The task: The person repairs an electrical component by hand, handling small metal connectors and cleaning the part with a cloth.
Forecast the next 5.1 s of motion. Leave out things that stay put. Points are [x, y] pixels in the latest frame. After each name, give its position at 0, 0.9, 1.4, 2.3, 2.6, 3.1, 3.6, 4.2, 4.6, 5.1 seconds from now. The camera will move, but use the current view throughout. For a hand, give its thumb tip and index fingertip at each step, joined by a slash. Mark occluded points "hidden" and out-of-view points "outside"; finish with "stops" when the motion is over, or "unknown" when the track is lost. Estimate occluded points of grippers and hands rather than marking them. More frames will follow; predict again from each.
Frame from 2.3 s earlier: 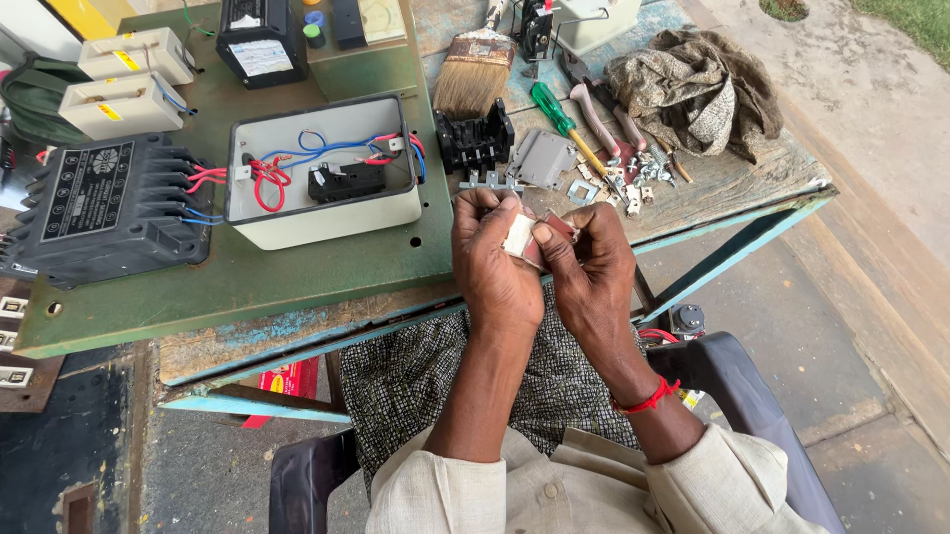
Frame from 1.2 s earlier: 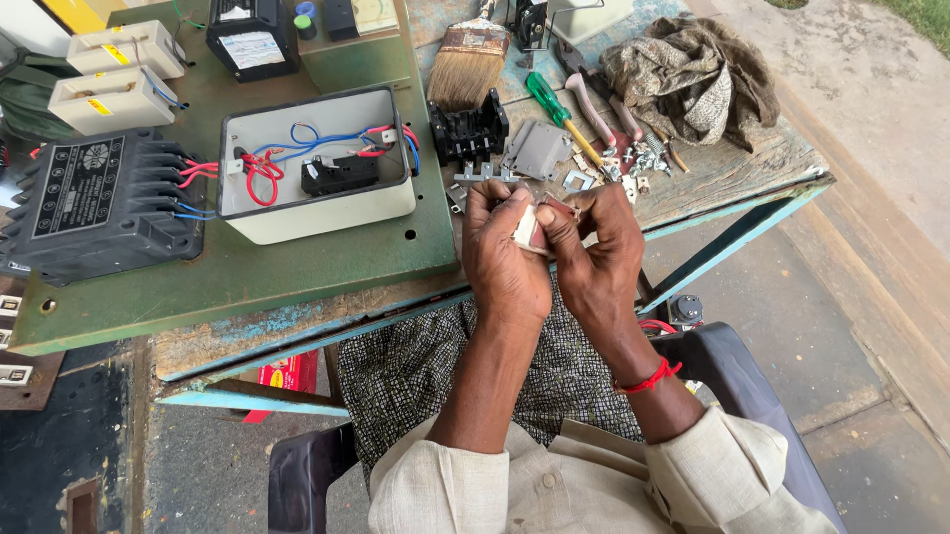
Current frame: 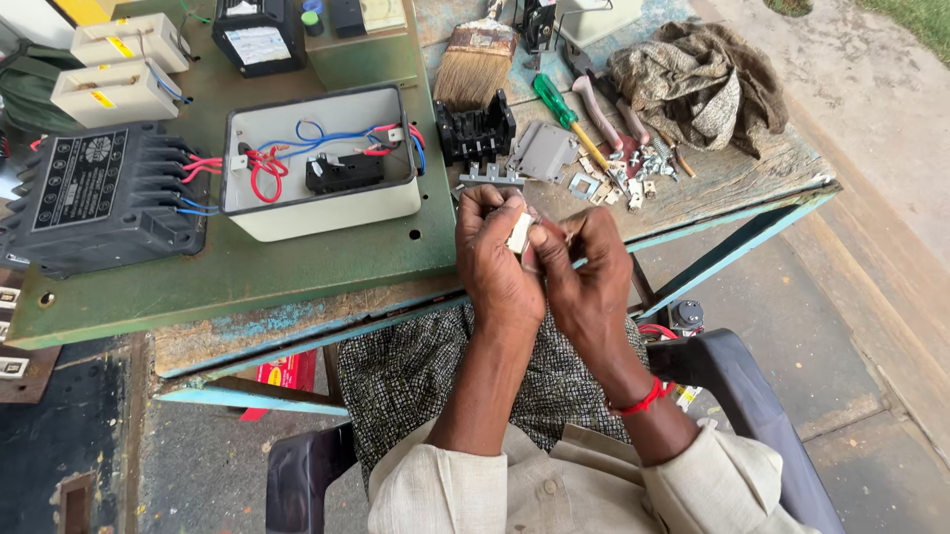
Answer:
small cream-white electrical part: [520, 233] hidden hidden hidden [545, 229] [548, 234] [532, 214] stops
reddish-brown sandpaper piece: [540, 245] [621, 240] [618, 238] [577, 202] hidden hidden hidden hidden [567, 200] [567, 200]
dirty patterned cloth rag: [695, 86] [695, 86] [695, 86] [695, 86] [695, 86] [695, 86] [695, 86] [695, 86] [669, 89] [718, 41]
left hand: [513, 203]/[497, 204] [560, 225]/[563, 205] [570, 244]/[576, 202] [541, 257]/[555, 232] [542, 256]/[551, 233] [529, 253]/[517, 213] [534, 248]/[512, 212] [537, 248]/[514, 208] [536, 249]/[512, 204] [560, 227]/[547, 197]
right hand: [534, 231]/[558, 242] [628, 220]/[626, 237] [621, 216]/[621, 230] [567, 198]/[580, 205] [565, 203]/[569, 196] [563, 208]/[570, 190] [558, 204]/[562, 203] [555, 205]/[576, 180] [629, 83]/[689, 41] [760, 27]/[771, 21]

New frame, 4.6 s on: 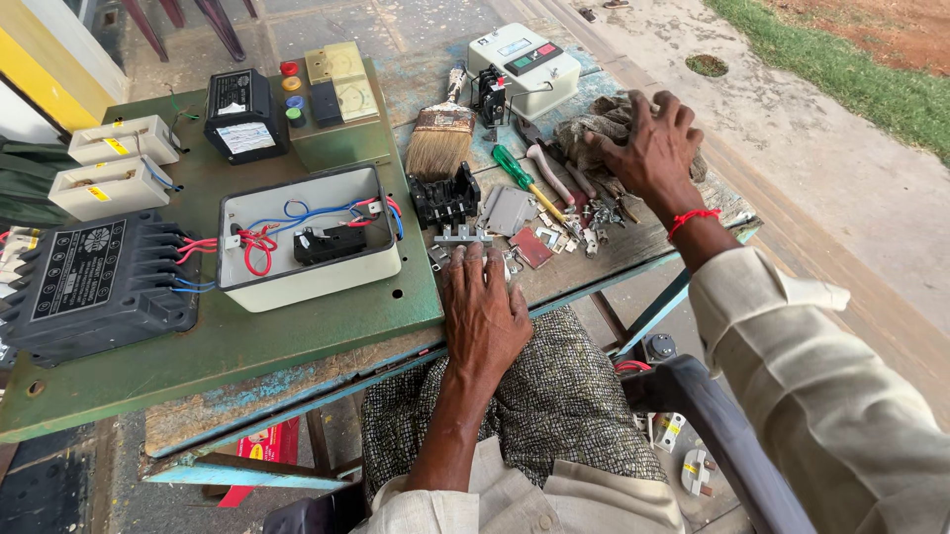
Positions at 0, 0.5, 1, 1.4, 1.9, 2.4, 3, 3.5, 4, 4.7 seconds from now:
dirty patterned cloth rag: [620, 142] [658, 101] [509, 193] [514, 201] [525, 178] [640, 53] [549, 81] [526, 86] stops
grey cover plate: [508, 211] [508, 211] [508, 211] [508, 211] [508, 211] [508, 211] [508, 211] [515, 201] [520, 209] [524, 183]
left hand: [517, 290]/[492, 250] [536, 268]/[522, 242] [520, 188]/[517, 179] [482, 220]/[483, 209] [527, 206]/[512, 179] [531, 259]/[520, 228] [523, 282]/[503, 252] [521, 282]/[511, 249] [526, 297]/[519, 258] [523, 284]/[514, 256]
right hand: [586, 140]/[632, 103] [689, 90]/[697, 85] [524, 198]/[517, 214] [522, 162]/[518, 177] [521, 176]/[515, 162] [623, 26]/[655, 11] [553, 129]/[565, 86] [529, 242]/[519, 222] [520, 249]/[512, 214] [529, 205]/[522, 188]

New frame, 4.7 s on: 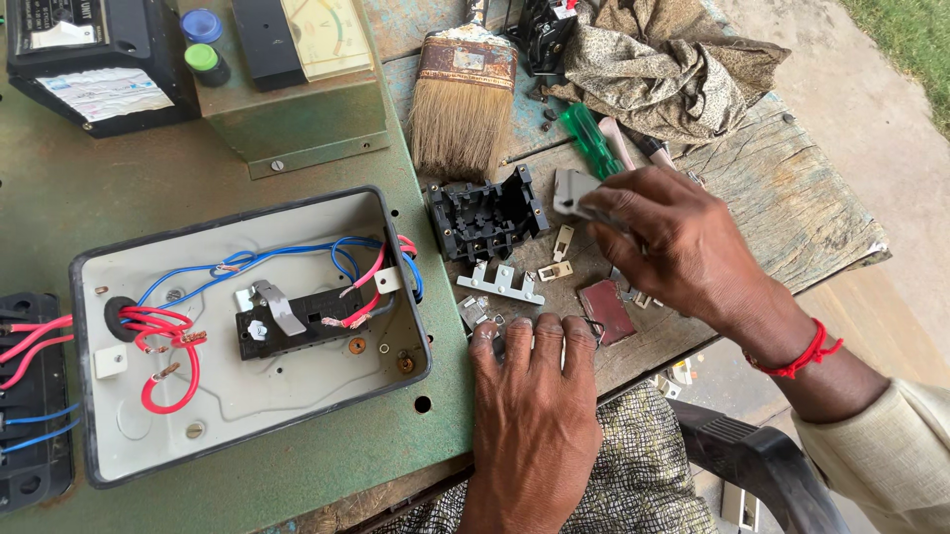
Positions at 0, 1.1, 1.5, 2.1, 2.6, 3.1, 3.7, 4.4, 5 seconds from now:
small slotted metal contact: [555, 271] [586, 306] [590, 307] [595, 309] [600, 310] [594, 309] [601, 324] [615, 334] [610, 333]
left hand: [582, 370]/[570, 322] [621, 388]/[611, 351] [617, 381]/[600, 346] [599, 346]/[581, 289] [606, 344]/[572, 287] [594, 343]/[564, 286] [589, 343]/[564, 293] [594, 347]/[575, 302] [578, 343]/[568, 305]
right hand: [593, 235]/[586, 207] [627, 320]/[631, 300] [620, 336]/[614, 298] [611, 327]/[606, 297] [608, 332]/[612, 314] [604, 334]/[605, 316] [607, 348]/[614, 329] [620, 343]/[634, 340] [598, 318]/[608, 314]

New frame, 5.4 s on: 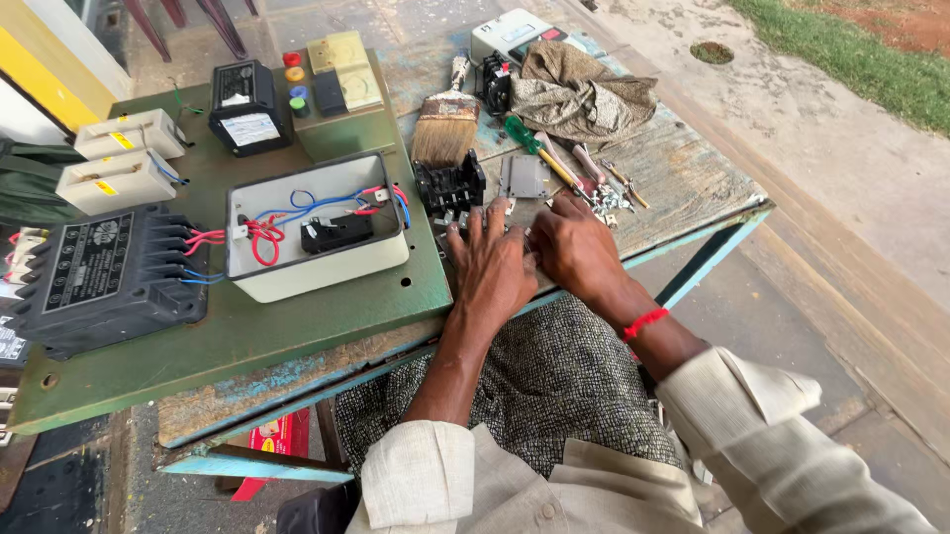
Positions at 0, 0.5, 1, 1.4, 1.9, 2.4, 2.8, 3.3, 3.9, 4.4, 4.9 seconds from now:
right hand: [534, 240]/[544, 234] [545, 255]/[554, 245] [539, 238]/[545, 231] [539, 237]/[540, 225] [534, 224]/[542, 220] [530, 220]/[542, 220] [538, 226]/[546, 223] [539, 234]/[548, 221] [541, 238]/[539, 218] stops

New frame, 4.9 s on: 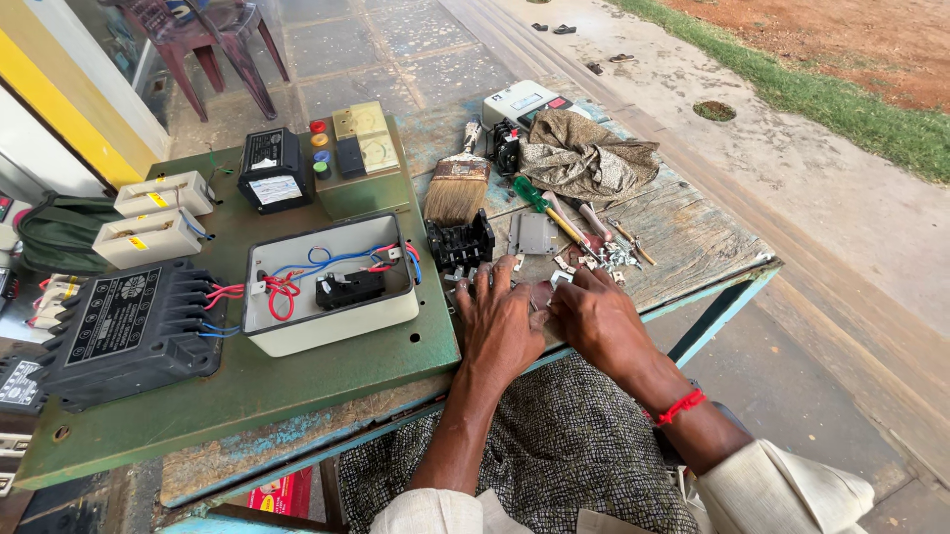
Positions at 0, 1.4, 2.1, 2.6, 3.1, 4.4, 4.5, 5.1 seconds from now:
right hand: [555, 312]/[568, 310] [548, 301]/[555, 292] [558, 315]/[560, 308] [554, 312]/[555, 304] [544, 309]/[553, 306] [538, 296]/[555, 296] [539, 291]/[548, 289] [544, 304]/[545, 299]

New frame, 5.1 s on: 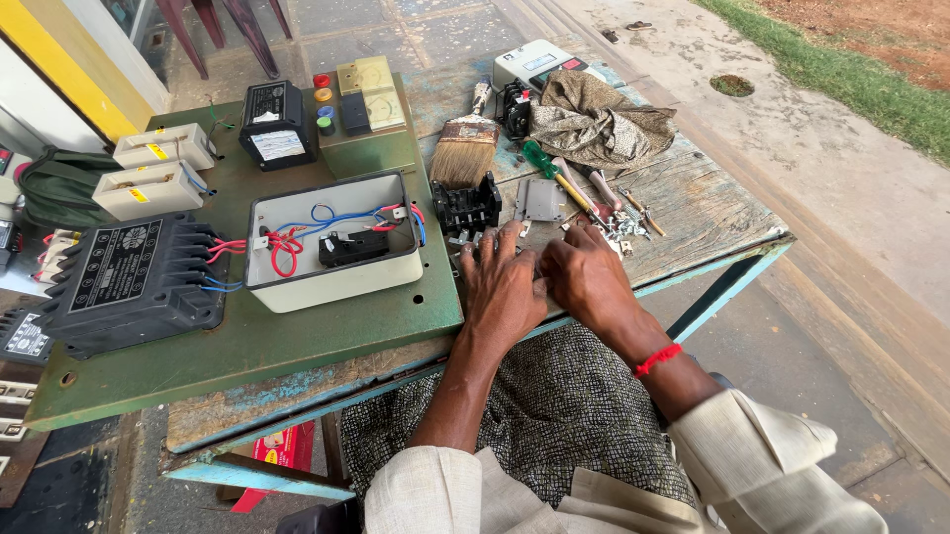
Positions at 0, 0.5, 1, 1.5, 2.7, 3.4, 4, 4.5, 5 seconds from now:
right hand: [550, 269]/[551, 264] [548, 267]/[557, 261] [577, 263]/[571, 248] [560, 278]/[565, 264] [561, 280]/[568, 279] [543, 264]/[557, 263] [551, 284]/[551, 271] stops

